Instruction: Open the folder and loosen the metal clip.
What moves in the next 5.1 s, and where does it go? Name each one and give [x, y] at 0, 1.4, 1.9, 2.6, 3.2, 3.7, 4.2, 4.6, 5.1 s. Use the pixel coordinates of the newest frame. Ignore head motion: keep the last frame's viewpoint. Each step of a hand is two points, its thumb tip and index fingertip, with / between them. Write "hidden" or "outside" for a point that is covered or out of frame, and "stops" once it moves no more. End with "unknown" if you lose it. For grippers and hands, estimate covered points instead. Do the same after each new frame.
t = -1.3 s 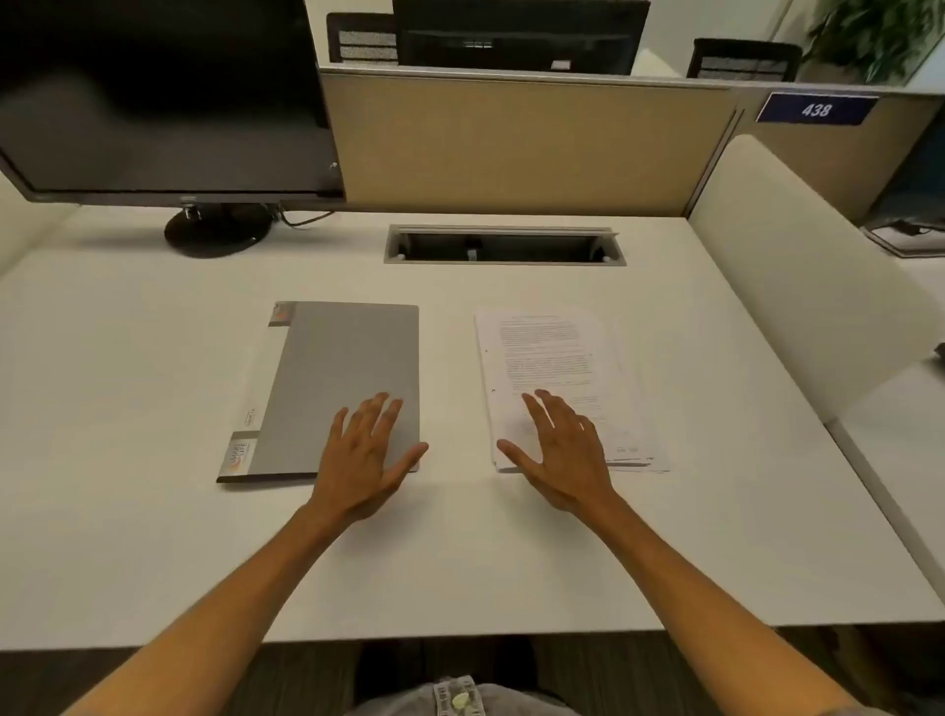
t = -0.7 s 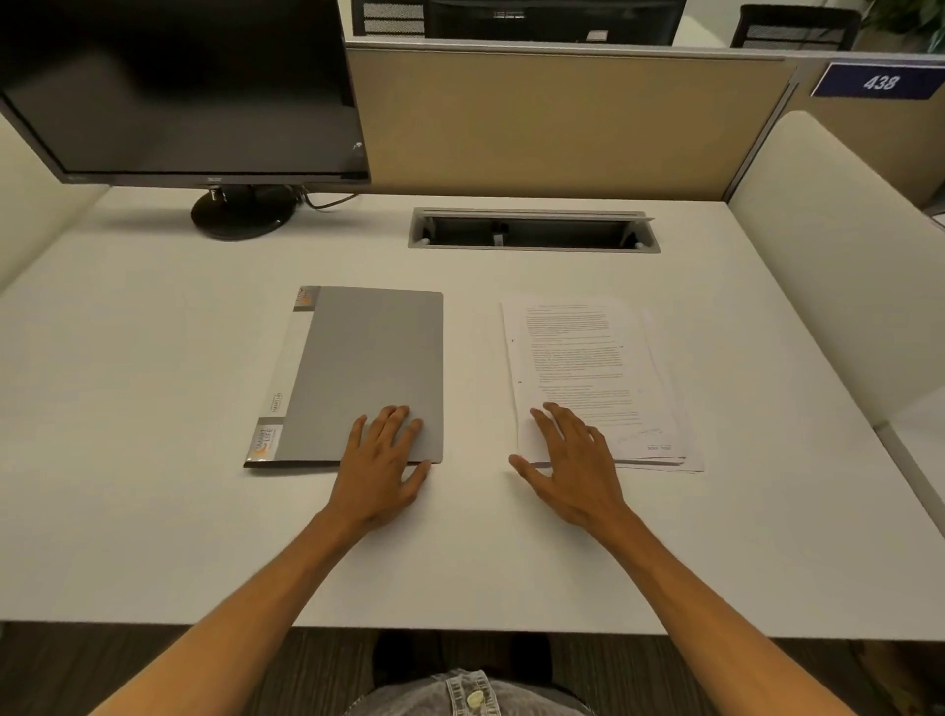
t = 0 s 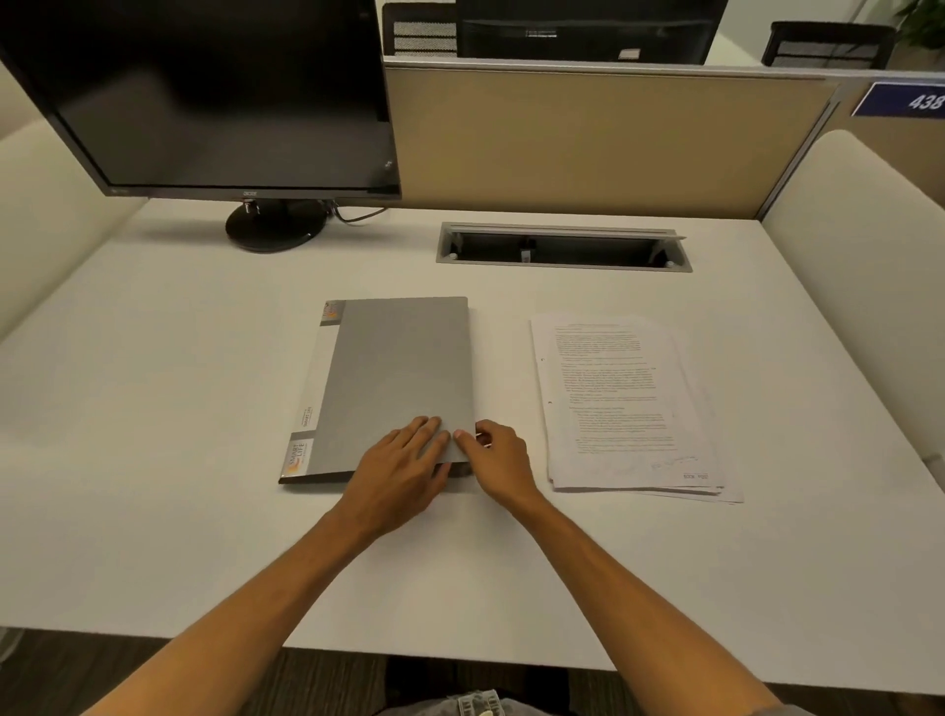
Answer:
gray folder: [387, 387] [293, 391] [316, 391] [329, 392] stops
metal lever clip: hidden [254, 379] [254, 379] [254, 379] [302, 364] [315, 362] [322, 361] [323, 363] [345, 366]
left hand: [438, 481]/[435, 441] [112, 389]/[71, 348] [142, 424]/[104, 400] [279, 424]/[247, 404] [322, 423]/[303, 395] stops
right hand: [457, 429]/[467, 439] [343, 468]/[356, 421] [375, 472]/[387, 424] [357, 443]/[370, 407] [339, 394]/[358, 373] [340, 396]/[357, 373] [340, 375]/[357, 373] [332, 328]/[350, 335] [352, 318]/[364, 333]

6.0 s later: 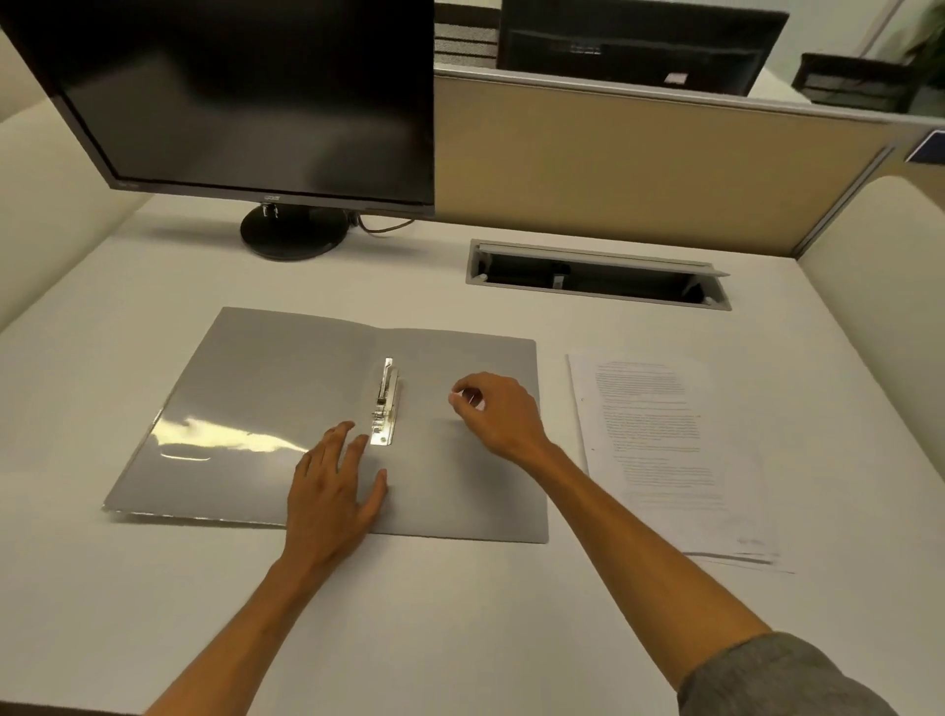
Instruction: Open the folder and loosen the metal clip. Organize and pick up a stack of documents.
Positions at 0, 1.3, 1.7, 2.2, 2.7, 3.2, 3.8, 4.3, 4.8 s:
stack of printed documents: [657, 447] [655, 451] [663, 451] [666, 451] [668, 444] [711, 361] [714, 375] [707, 371] [626, 425]
left hand: [383, 473]/[364, 447] [629, 473]/[581, 454] [639, 478]/[592, 446] [639, 480]/[593, 444] [643, 474]/[592, 440] [684, 375]/[676, 357] [684, 397]/[681, 375] [682, 393]/[672, 369] [607, 440]/[599, 421]
right hand: [453, 393]/[456, 391] [733, 477]/[766, 483] [730, 476]/[759, 483] [739, 464]/[766, 454] [746, 454]/[744, 437] [797, 408]/[806, 390] [782, 421]/[791, 390] [781, 412]/[781, 390] [747, 455]/[738, 449]

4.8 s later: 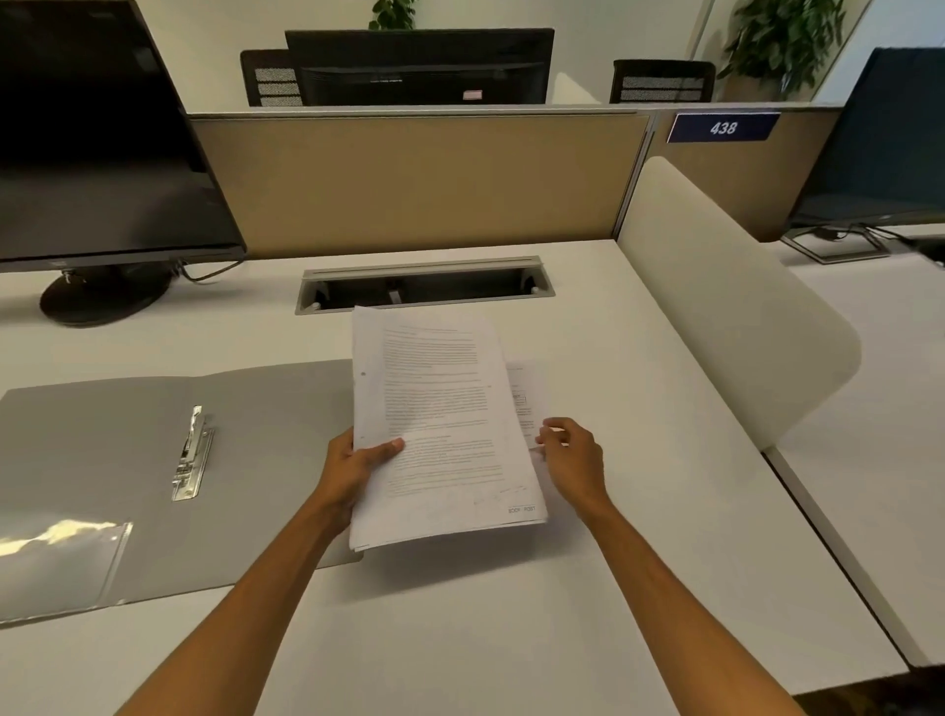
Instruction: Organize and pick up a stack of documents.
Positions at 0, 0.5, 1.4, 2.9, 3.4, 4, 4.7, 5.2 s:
stack of printed documents: [439, 424] [411, 444] [402, 437] [456, 359] [470, 373] [483, 378] [478, 369] [471, 401]
printed sheet with a table: [523, 413] [517, 431] [543, 349] [453, 359] [471, 373] [484, 378] [478, 369] [471, 401]
left hand: [402, 443]/[397, 426] [371, 463]/[368, 444] [367, 454]/[365, 435] [411, 378]/[410, 358] [429, 377]/[418, 344] [449, 399]/[440, 366] [445, 401]/[438, 375] [439, 424]/[433, 396]
right hand: [545, 428]/[544, 423] [522, 445]/[563, 447] [574, 297]/[587, 275] [508, 376]/[511, 356] [514, 360]/[525, 342] [513, 403]/[523, 377] [507, 399]/[517, 386] [499, 408]/[512, 395]

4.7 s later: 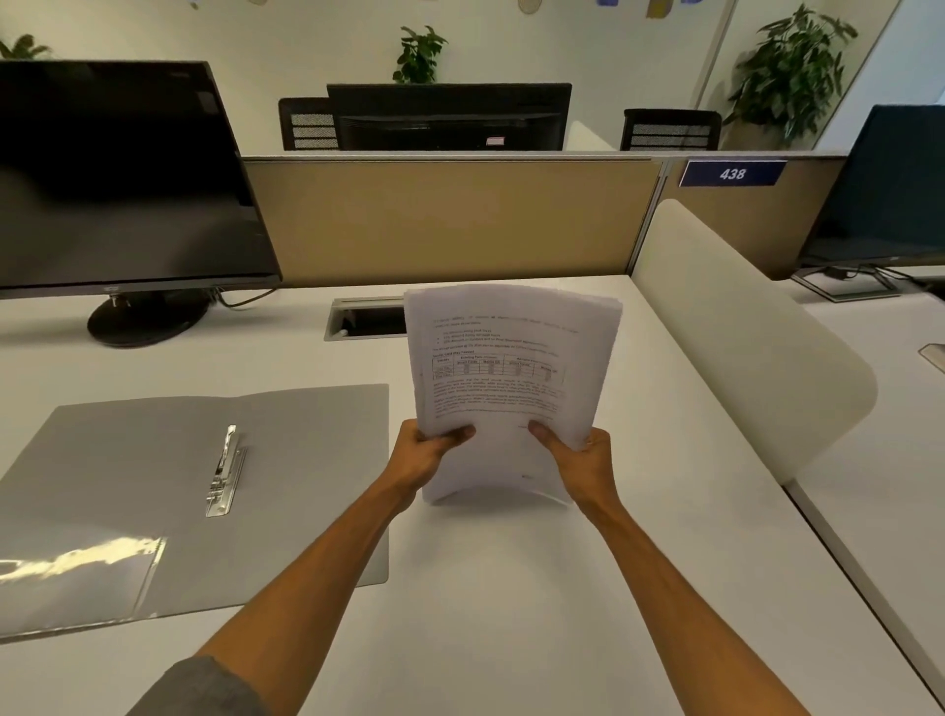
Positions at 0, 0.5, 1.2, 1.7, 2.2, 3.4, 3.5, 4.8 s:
stack of printed documents: [505, 396] [498, 427] [507, 419] [502, 406] [505, 405] [541, 388] [533, 396] [362, 455]
printed sheet with a table: [505, 396] [498, 427] [507, 419] [502, 406] [505, 405] [541, 388] [533, 396] [362, 455]
left hand: [474, 426]/[467, 400] [468, 447]/[461, 421] [440, 344]/[455, 322] [427, 343]/[436, 326] [430, 389]/[429, 368] [459, 351]/[467, 335] [458, 352]/[464, 335] [285, 452]/[296, 447]
right hand: [533, 426]/[543, 413] [524, 434]/[536, 422] [546, 406]/[544, 390] [610, 364]/[636, 318] [579, 409]/[584, 399] [556, 359]/[555, 353] [555, 362]/[553, 359] [400, 452]/[399, 436]

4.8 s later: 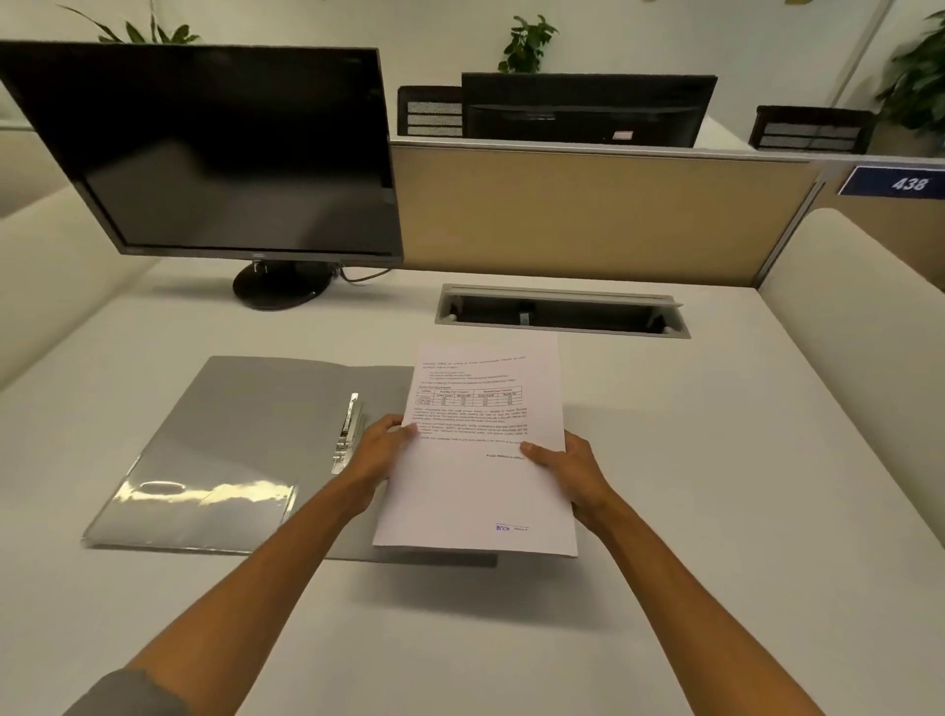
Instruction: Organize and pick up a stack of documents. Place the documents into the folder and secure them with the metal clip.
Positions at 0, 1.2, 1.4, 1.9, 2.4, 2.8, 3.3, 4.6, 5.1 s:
stack of printed documents: [481, 440] [418, 455] stops
printed sheet with a table: [481, 440] [418, 455] stops
metal lever clip: [349, 435] [347, 429] [347, 429] [343, 428] [343, 427] [338, 431] [332, 440] stops
left hand: [411, 425]/[418, 422] [343, 404]/[353, 391] [345, 406]/[354, 392] [344, 408]/[353, 395] [344, 405]/[356, 393] [332, 402]/[343, 391] [323, 435]/[332, 427] [324, 459]/[313, 447] [330, 463]/[317, 448]
right hand: [523, 444]/[520, 427] [451, 448]/[457, 429] [452, 439]/[474, 423] [460, 449]/[479, 440] [460, 451]/[481, 446] [462, 449]/[482, 452] [459, 452]/[481, 452] [326, 487]/[330, 451] [326, 487]/[334, 457]

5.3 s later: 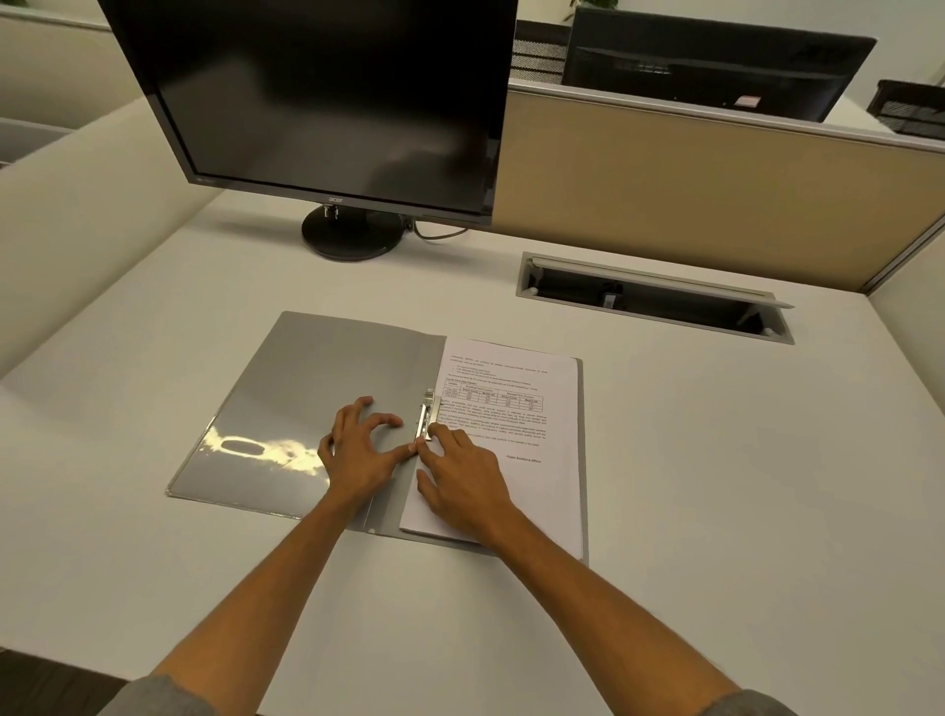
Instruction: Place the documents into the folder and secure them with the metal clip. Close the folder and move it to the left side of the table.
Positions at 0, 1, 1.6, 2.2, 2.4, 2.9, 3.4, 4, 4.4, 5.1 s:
gray folder: [396, 425] [398, 428] [387, 433] [482, 444] [513, 440] [509, 451] [508, 447] [518, 418] [472, 368] [282, 317]
left hand: [413, 438]/[400, 420] [258, 435]/[206, 428] [188, 376]/[190, 374] [473, 433]/[484, 425] [482, 485]/[473, 455] [459, 479]/[412, 443] [456, 465]/[414, 450] [447, 440]/[425, 418] [373, 409]/[395, 382] [248, 382]/[185, 374]
right hand: [415, 465]/[420, 434] [346, 487]/[352, 448] [287, 423]/[304, 389] [535, 398]/[545, 355] [596, 446]/[604, 412] [559, 496]/[597, 484] [563, 497]/[592, 485] [589, 438]/[582, 428] [546, 385]/[547, 370] [334, 337]/[346, 309]

